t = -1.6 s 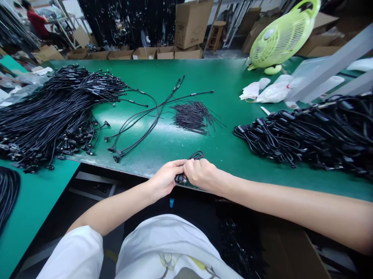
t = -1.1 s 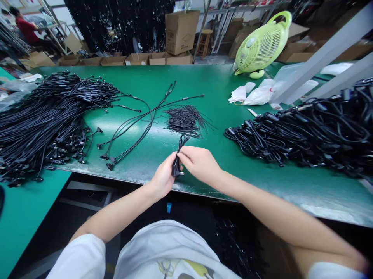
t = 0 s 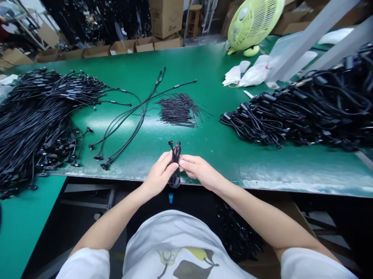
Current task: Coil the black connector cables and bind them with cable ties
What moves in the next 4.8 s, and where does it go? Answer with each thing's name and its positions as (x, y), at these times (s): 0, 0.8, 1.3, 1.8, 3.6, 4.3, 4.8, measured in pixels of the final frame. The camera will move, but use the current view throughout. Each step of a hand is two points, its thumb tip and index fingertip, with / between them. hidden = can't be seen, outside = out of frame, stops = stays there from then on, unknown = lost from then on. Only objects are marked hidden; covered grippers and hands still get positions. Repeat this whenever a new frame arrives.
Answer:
black connector cable: (175, 164) (181, 152) (171, 150) (170, 150) hidden hidden hidden
black connector cable: (143, 117) (143, 117) (143, 117) (143, 117) (143, 117) (141, 120) (138, 131)
left hand: (179, 164)/(183, 153) (167, 157)/(161, 137) (168, 149)/(171, 142) (161, 135)/(169, 128) (103, 151)/(106, 149) (112, 155)/(113, 156) (106, 176)/(108, 190)
right hand: (176, 162)/(181, 169) (185, 156)/(189, 156) (177, 155)/(173, 144) (167, 156)/(169, 150) unknown

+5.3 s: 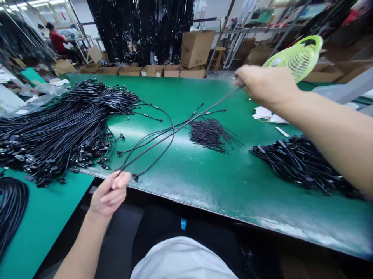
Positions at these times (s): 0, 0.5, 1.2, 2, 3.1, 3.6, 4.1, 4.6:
black connector cable: (182, 126) (201, 177) (211, 188) (202, 186) (212, 200) (207, 196) (208, 204) (205, 191)
left hand: (116, 174)/(116, 185) (196, 186)/(204, 189) (226, 200)/(225, 205) (225, 199)/(217, 203) (228, 201)/(228, 217) (224, 191)/(224, 202) (217, 195)/(212, 205) (214, 189)/(209, 196)
right hand: (232, 86)/(234, 83) (228, 177)/(228, 175) (239, 206)/(232, 207) (238, 178)/(222, 178) (232, 175)/(223, 180) (226, 162)/(221, 169) (221, 196)/(224, 201) (218, 186)/(220, 190)

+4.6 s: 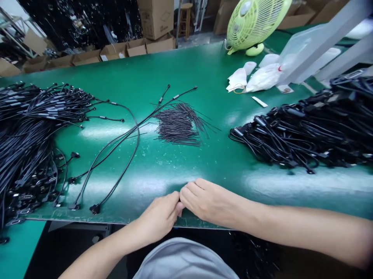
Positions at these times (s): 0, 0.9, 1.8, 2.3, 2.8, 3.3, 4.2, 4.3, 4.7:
black connector cable: (180, 201) (155, 174) (177, 203) (179, 225) (174, 194) (187, 205) (188, 220) (185, 213) (184, 210)
thin black cable tie: hidden (196, 108) (170, 210) (172, 203) (174, 196) (184, 204) (186, 217) (184, 214) (183, 207)
left hand: (183, 205)/(180, 215) (159, 176)/(161, 184) (175, 208)/(181, 195) (181, 237)/(188, 230) (170, 198)/(175, 180) (173, 215)/(189, 220) (188, 225)/(185, 201) (188, 221)/(182, 197) (185, 210)/(186, 194)
right hand: (188, 200)/(192, 203) (199, 106)/(199, 108) (176, 227)/(169, 215) (185, 229)/(186, 219) (174, 200)/(180, 208) (190, 214)/(191, 222) (188, 216)/(189, 219) (187, 214)/(190, 221) (187, 207)/(186, 213)

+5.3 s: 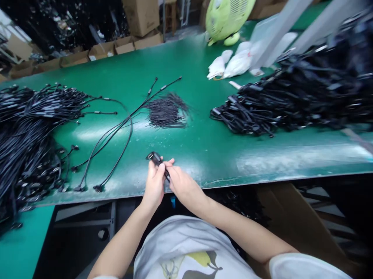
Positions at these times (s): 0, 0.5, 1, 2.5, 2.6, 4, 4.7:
black connector cable: (161, 166) (207, 149) (222, 124) (216, 122) stops
black connector cable: (132, 128) (132, 128) (132, 128) (105, 137) (125, 175) (159, 157) (159, 177)
left hand: (165, 161)/(161, 159) (166, 169)/(168, 164) (120, 160)/(120, 152) (98, 178)/(106, 168) (117, 181)/(125, 170) (148, 173)/(156, 180) (149, 181)/(163, 187)
right hand: (170, 178)/(163, 166) (218, 158)/(209, 150) (224, 132)/(221, 125) (164, 154)/(163, 159) (159, 170)/(159, 175) (165, 154)/(172, 167) (168, 155)/(158, 159)

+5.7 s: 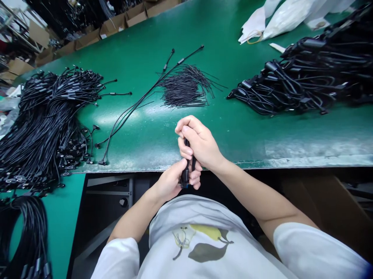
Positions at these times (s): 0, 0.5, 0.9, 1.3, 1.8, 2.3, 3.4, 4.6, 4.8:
black connector cable: (188, 161) (185, 151) (192, 164) (188, 142) (185, 152) (189, 153) (174, 138) (182, 167) (189, 169)
left hand: (189, 158)/(200, 169) (188, 153)/(187, 164) (194, 164)/(190, 173) (184, 148)/(186, 157) (183, 151)/(190, 159) (187, 151)/(194, 162) (175, 141)/(177, 151) (187, 162)/(192, 165) (190, 167)/(199, 165)
right hand: (180, 127)/(179, 130) (196, 147)/(183, 144) (199, 161)/(204, 166) (193, 143)/(187, 132) (188, 150)/(194, 144) (198, 143)/(195, 140) (200, 88)/(199, 91) (190, 168)/(190, 162) (198, 171)/(202, 167)

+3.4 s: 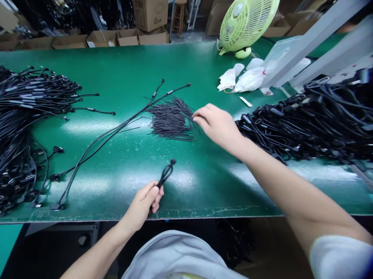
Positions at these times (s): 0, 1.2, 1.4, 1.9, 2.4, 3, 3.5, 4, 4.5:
black connector cable: (162, 180) (170, 222) (177, 224) (167, 199) (166, 229) (178, 218) (182, 201) (187, 194) (195, 181)
thin black cable tie: (193, 119) hidden hidden (168, 202) (168, 230) (178, 216) (185, 204) (190, 194) hidden
left hand: (163, 187)/(164, 196) (177, 217)/(181, 217) (180, 222)/(188, 216) (168, 208)/(180, 195) (162, 207)/(178, 205) (180, 218)/(188, 203) (184, 194)/(186, 199) (184, 199)/(184, 174) (182, 183)/(181, 175)
right hand: (191, 127)/(188, 128) (182, 228)/(180, 215) (190, 232)/(192, 220) (171, 201)/(175, 209) (171, 225)/(176, 230) (179, 217)/(184, 227) (189, 209)/(180, 192) (194, 199)/(198, 195) (201, 189)/(202, 187)

